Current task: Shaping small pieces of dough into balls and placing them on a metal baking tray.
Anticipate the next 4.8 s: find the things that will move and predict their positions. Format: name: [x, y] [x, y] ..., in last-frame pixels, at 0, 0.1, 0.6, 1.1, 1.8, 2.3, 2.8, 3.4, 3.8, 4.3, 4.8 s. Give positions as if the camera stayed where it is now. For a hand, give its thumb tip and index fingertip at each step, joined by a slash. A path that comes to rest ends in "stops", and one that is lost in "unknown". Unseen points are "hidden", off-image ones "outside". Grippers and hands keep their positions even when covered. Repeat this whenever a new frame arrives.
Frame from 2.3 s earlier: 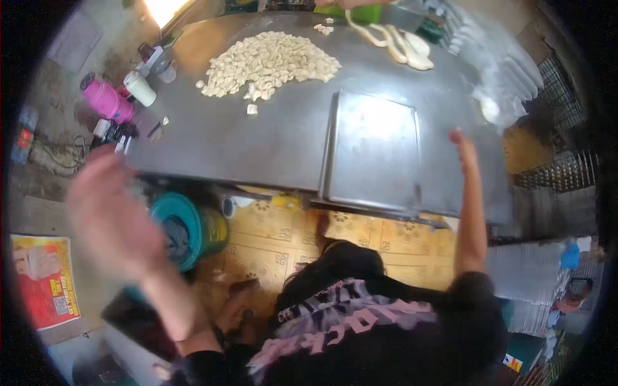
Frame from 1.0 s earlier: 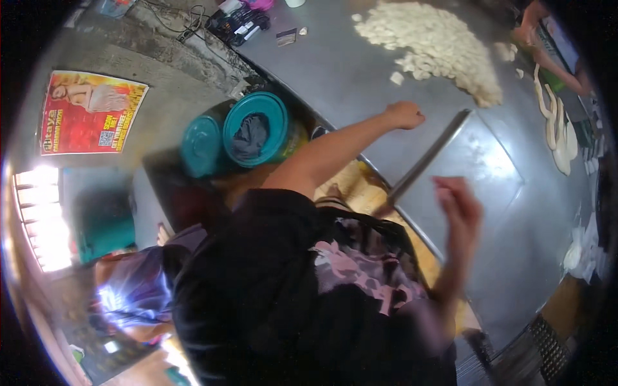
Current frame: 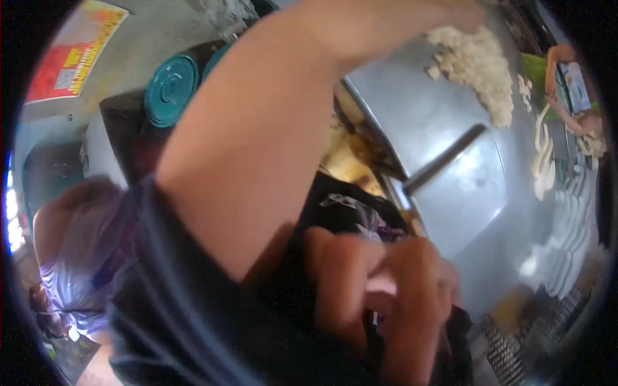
small dough piece: [434, 72] [434, 72] [434, 72] [434, 72] [434, 72] [434, 72] [434, 72] [434, 72] [434, 72] [433, 79] [420, 87]
left hand: [471, 34]/[470, 27] [472, 19]/[472, 13] [480, 38]/[483, 34] [493, 56]/[493, 52] [491, 61]/[490, 56] [464, 64]/[469, 51] [387, 83]/[386, 69] [438, 152]/[426, 149] [441, 126]/[433, 121] [426, 89]/[430, 87] [419, 93]/[426, 83]
right hand: [402, 345]/[382, 360] [441, 355]/[400, 382] [506, 359]/outside [460, 367]/[440, 374] [468, 379]/[463, 381] [383, 217]/[352, 190] [402, 179]/[395, 183] [449, 244]/[437, 245] [463, 247]/[455, 247] [409, 156]/[414, 156] [406, 161]/[409, 159]

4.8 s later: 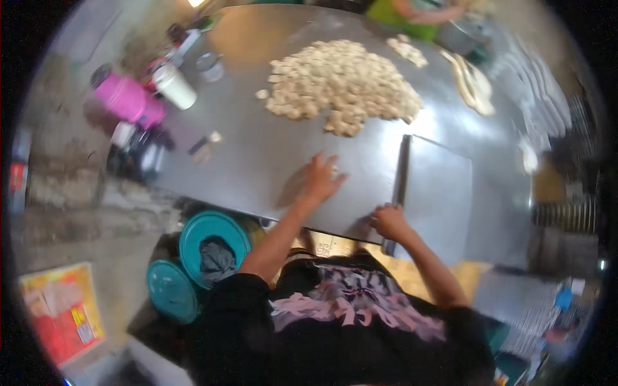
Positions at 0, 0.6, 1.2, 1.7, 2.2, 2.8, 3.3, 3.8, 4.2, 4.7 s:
small dough piece: [334, 172] [336, 169] [337, 166] [337, 166] [337, 166] [323, 184] [289, 199] [292, 200] [294, 199] [313, 182]
small dough piece: hidden hidden hidden hidden hidden hidden [385, 165] [353, 191] [359, 197] [334, 196]
left hand: [337, 170]/[335, 157] [253, 137]/[242, 123] [295, 198]/[304, 164] [254, 144]/[255, 127] [272, 161]/[250, 143] [330, 192]/[333, 183] [297, 195]/[293, 187] [291, 192]/[288, 188] [295, 191]/[293, 183] [320, 185]/[320, 178]
right hand: [373, 224]/[374, 218] [379, 143]/[321, 121] [352, 133]/[361, 123] [293, 180]/[292, 163] [317, 198]/[284, 182] [368, 143]/[373, 127] [376, 164]/[378, 162] [343, 188]/[344, 184] [351, 194]/[351, 187] [331, 201]/[328, 193]

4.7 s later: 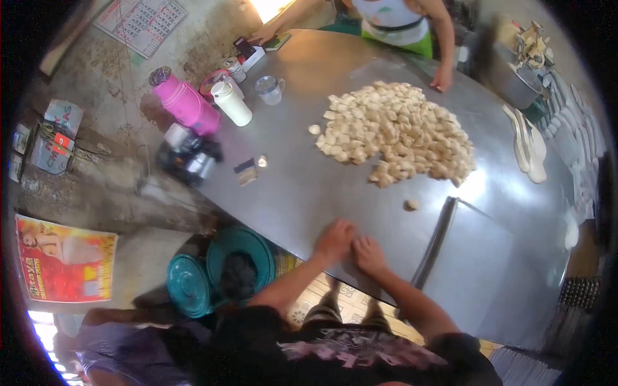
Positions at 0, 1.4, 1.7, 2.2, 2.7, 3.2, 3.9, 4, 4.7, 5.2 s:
metal baking tray: [464, 267] [464, 267] [456, 270] [450, 266] [442, 263] [443, 262] [460, 267] stops
small dough piece: [342, 232] [389, 244] [400, 245] [402, 246] [391, 258] [387, 266] [391, 256] [395, 257] [431, 228] [454, 219]
small dough piece: [363, 246] [494, 306] [479, 308] [470, 309] [489, 270] [494, 256] [508, 260] [506, 267] [483, 237] [460, 224]
left hand: [352, 233]/[353, 225] [388, 244]/[384, 235] [396, 243]/[390, 236] [395, 243]/[391, 237] [386, 252]/[382, 248] [380, 261]/[379, 259] [386, 254]/[383, 247] [391, 255]/[387, 247] [426, 232]/[427, 220] [450, 223]/[452, 214]
right hand: [358, 251]/[357, 242] [494, 305]/[491, 302] [483, 307]/[479, 306] [474, 308]/[470, 310] [493, 266]/[491, 264] [503, 252]/[496, 252] [510, 262]/[512, 258] [508, 269]/[513, 261] [484, 240]/[488, 233] [459, 227]/[462, 223]

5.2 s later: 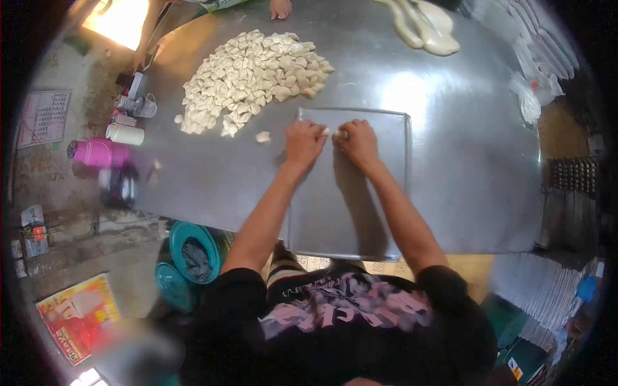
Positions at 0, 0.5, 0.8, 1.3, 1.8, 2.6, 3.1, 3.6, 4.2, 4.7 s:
small dough piece: [263, 137] [263, 137] [272, 135] [263, 173] [221, 200] [226, 199] [228, 196] [224, 199] [224, 197] [229, 189]
small dough piece: hidden hidden hidden hidden [241, 121] [237, 169] stops
small dough piece: hidden hidden hidden hidden hidden [287, 133] [290, 167] [314, 189] [306, 188] [272, 179]
left hand: [325, 138]/[324, 128] [343, 150]/[346, 133] [271, 134]/[260, 127] [266, 175]/[267, 172] [227, 197]/[226, 192] [233, 196]/[233, 189] [234, 194]/[235, 188] [230, 195]/[231, 191] [229, 192]/[230, 188] [234, 183]/[232, 180]
right hand: [340, 138]/[342, 131] [359, 133]/[338, 118] [302, 173]/[275, 169] [267, 130]/[271, 125] [261, 114]/[265, 106] [291, 121]/[291, 122] [295, 164]/[295, 164] [309, 179]/[313, 180] [301, 190]/[310, 182] [269, 183]/[274, 178]

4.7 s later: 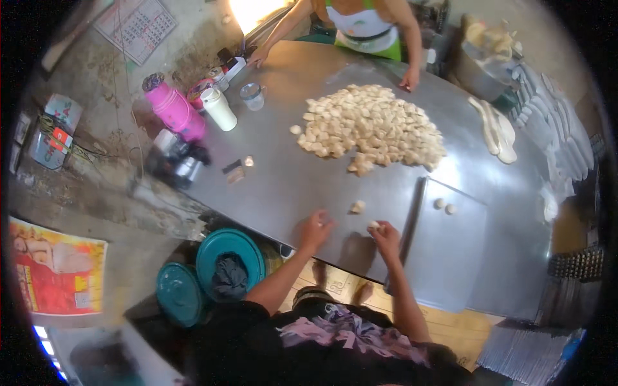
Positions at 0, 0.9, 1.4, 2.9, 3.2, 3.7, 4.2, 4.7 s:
small dough piece: [322, 221] [366, 245] [348, 251] hidden hidden [280, 232] [306, 235] [345, 234]
small dough piece: [374, 226] hidden hidden hidden hidden [383, 236] [363, 238] [360, 235]
left hand: [329, 217]/[326, 214] [383, 245]/[379, 242] [362, 252]/[359, 252] [362, 210]/[360, 204] [372, 206]/[367, 205] [293, 223]/[289, 223] [313, 226]/[311, 224] [355, 227]/[353, 225]
right hand: [371, 229]/[373, 225] [556, 302]/[578, 257] [560, 278]/[581, 272] [370, 208]/[358, 213] [375, 210]/[360, 214] [371, 233]/[372, 236] [355, 241]/[356, 235] [350, 236]/[352, 234]

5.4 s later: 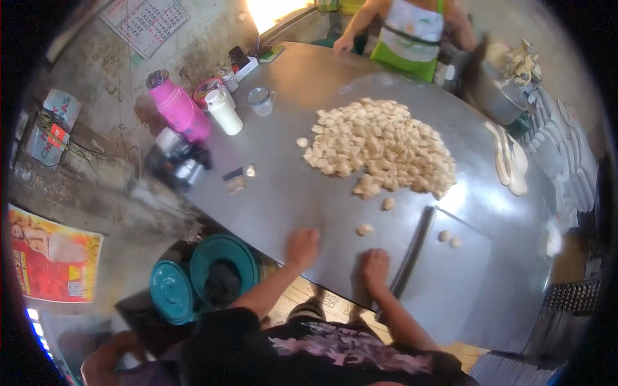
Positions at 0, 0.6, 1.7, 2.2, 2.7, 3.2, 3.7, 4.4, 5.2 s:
small dough piece: [306, 239] [305, 221] [332, 237] [438, 243] [439, 246] stops
small dough piece: [364, 230] [364, 230] [364, 230] [364, 230] [361, 226] [325, 238] [288, 223] [309, 225] [383, 247]
small dough piece: [375, 259] [370, 246] [372, 260] [444, 246] [452, 253] stops
small dough piece: [388, 204] [388, 204] [388, 204] [388, 204] [388, 204] [386, 221] [388, 251] [368, 243] [407, 261]
left hand: [310, 232]/[306, 230] [313, 221]/[312, 220] [335, 244]/[335, 232] [431, 247]/[432, 240] [357, 225]/[357, 220] [331, 238]/[330, 227] [297, 224]/[297, 222] [318, 228]/[316, 224] [377, 250]/[379, 240]
right hand: [366, 253]/[370, 253] [359, 251]/[360, 245] [367, 264]/[370, 260] [439, 254]/[444, 246] [428, 233]/[435, 225] [381, 220]/[384, 216] [380, 249]/[383, 246] [358, 250]/[359, 243] [398, 266]/[402, 258]

